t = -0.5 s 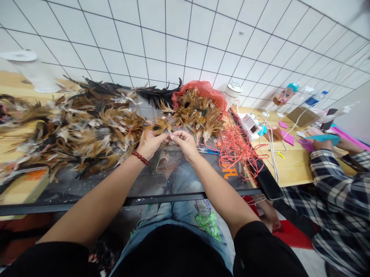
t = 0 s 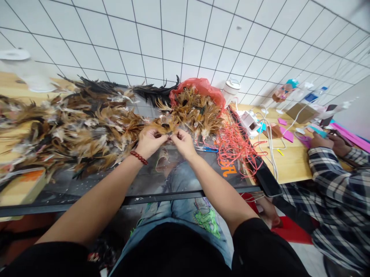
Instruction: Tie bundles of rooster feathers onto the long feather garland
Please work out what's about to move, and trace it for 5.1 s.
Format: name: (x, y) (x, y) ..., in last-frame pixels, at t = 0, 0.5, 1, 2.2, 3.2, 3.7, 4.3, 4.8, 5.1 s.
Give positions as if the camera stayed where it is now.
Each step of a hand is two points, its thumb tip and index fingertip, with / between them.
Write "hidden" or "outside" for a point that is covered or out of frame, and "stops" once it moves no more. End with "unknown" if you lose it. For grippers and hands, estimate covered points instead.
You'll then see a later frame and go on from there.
small bunch of brown rooster feathers: (159, 129) (156, 125) (159, 124) (161, 123) (160, 123) (168, 139) (159, 130) (167, 130) (167, 131)
right hand: (169, 134)/(172, 136) (169, 131)/(171, 134) (167, 133)/(170, 136) (200, 125)/(200, 128) (176, 139)/(175, 141) (168, 133)/(172, 136) (165, 141)/(167, 144) (173, 139)/(171, 140) (174, 140)/(172, 142)

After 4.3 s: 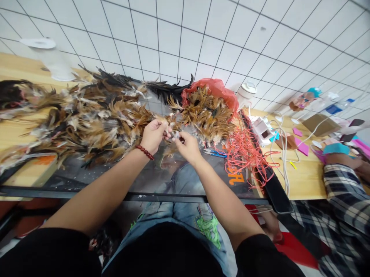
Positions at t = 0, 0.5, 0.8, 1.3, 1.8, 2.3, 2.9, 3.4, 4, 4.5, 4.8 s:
small bunch of brown rooster feathers: (168, 128) (176, 129) (176, 130) (174, 127) (165, 123) (176, 126) (177, 128) (163, 112) (151, 112) (148, 110) (148, 109)
left hand: (171, 123)/(167, 126) (177, 132)/(175, 133) (176, 136)/(179, 138) (173, 134)/(174, 136) (160, 118)/(158, 120) (176, 135)/(175, 135) (181, 139)/(180, 137) (170, 123)/(170, 124) (159, 117)/(158, 118) (150, 110)/(148, 113) (147, 111)/(147, 114)
right hand: (174, 140)/(175, 142) (181, 139)/(179, 139) (182, 139)/(180, 141) (184, 136)/(181, 136) (173, 150)/(172, 151) (182, 130)/(184, 132) (183, 130)/(185, 131) (189, 126)/(188, 127) (178, 129)/(181, 130) (173, 131)/(175, 135) (173, 133)/(175, 134)

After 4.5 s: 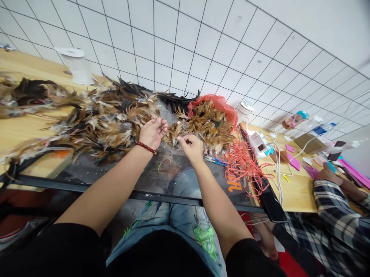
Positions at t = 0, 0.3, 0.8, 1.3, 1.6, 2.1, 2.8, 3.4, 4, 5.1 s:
small bunch of brown rooster feathers: (161, 118) (161, 116) (170, 125) (183, 132) (182, 129) (179, 132) (187, 130) (173, 116) (171, 121) (177, 123)
left hand: (163, 117)/(161, 120) (160, 118)/(159, 120) (175, 130)/(175, 131) (185, 141)/(187, 140) (183, 134)/(183, 135) (179, 133)/(177, 135) (186, 138)/(185, 140) (179, 126)/(177, 128) (176, 127)/(173, 129) (179, 130)/(177, 131)
right hand: (181, 137)/(181, 141) (180, 139)/(181, 141) (184, 135)/(184, 137) (187, 134)/(189, 141) (189, 132)/(193, 140) (188, 132)/(189, 141) (185, 131)/(184, 137) unknown

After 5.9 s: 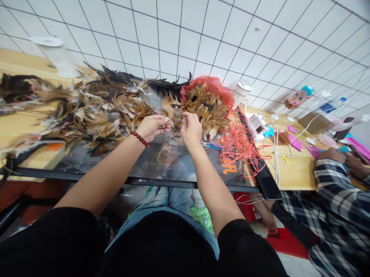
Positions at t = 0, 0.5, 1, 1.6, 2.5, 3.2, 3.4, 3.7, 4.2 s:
small bunch of brown rooster feathers: (169, 111) (172, 114) (171, 112) (171, 113) (173, 117) (171, 115) (169, 115) (161, 107) (172, 113)
left hand: (171, 121)/(170, 122) (173, 123)/(171, 125) (173, 120)/(170, 124) (173, 119)/(170, 123) (172, 121)/(168, 121) (172, 120)/(168, 121) (172, 121)/(168, 120) (166, 116)/(164, 117) (175, 122)/(172, 125)
right hand: (184, 120)/(179, 116) (175, 122)/(173, 124) (174, 121)/(173, 123) (178, 116)/(180, 121) (182, 113)/(183, 118) (171, 120)/(174, 121) (167, 123)/(171, 125) (171, 119)/(174, 124) (177, 115)/(178, 121)

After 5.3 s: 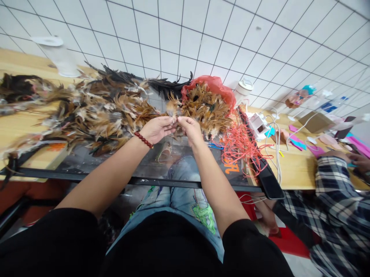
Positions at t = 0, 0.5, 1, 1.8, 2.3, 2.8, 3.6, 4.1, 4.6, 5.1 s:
small bunch of brown rooster feathers: (173, 111) (173, 112) (179, 114) (176, 110) (174, 109) (169, 103) (152, 99) (149, 95) (171, 109) (170, 109)
left hand: (176, 120)/(175, 120) (176, 119)/(174, 120) (178, 126)/(174, 128) (176, 116)/(177, 116) (171, 113)/(170, 112) (167, 114)/(167, 115) (156, 107)/(158, 111) (158, 106)/(158, 110) (175, 119)/(173, 122) (175, 119)/(170, 123)
right hand: (177, 116)/(177, 120) (172, 123)/(174, 126) (173, 118)/(175, 122) (178, 114)/(177, 115) (179, 115)/(181, 122) (181, 117)/(180, 119) (172, 128)/(175, 129) (172, 122)/(176, 127) (173, 119)/(175, 122) unknown

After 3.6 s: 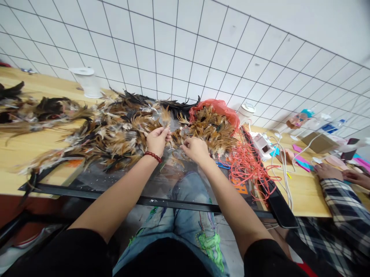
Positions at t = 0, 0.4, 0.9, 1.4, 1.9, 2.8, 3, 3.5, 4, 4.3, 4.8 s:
small bunch of brown rooster feathers: (166, 120) (165, 116) (182, 128) (182, 129) (184, 133) (172, 122) (173, 122) (182, 130) (184, 130) (182, 131) (184, 135)
left hand: (169, 127)/(171, 130) (171, 126)/(171, 130) (186, 138)/(184, 140) (186, 138)/(181, 141) (186, 144)/(185, 145) (179, 132)/(179, 134) (178, 132)/(179, 135) (186, 140)/(186, 141) (184, 138)/(184, 139) (184, 139)/(184, 141) (190, 145)/(187, 147)
right hand: (182, 146)/(184, 147) (182, 141)/(186, 145) (184, 138)/(185, 140) unknown

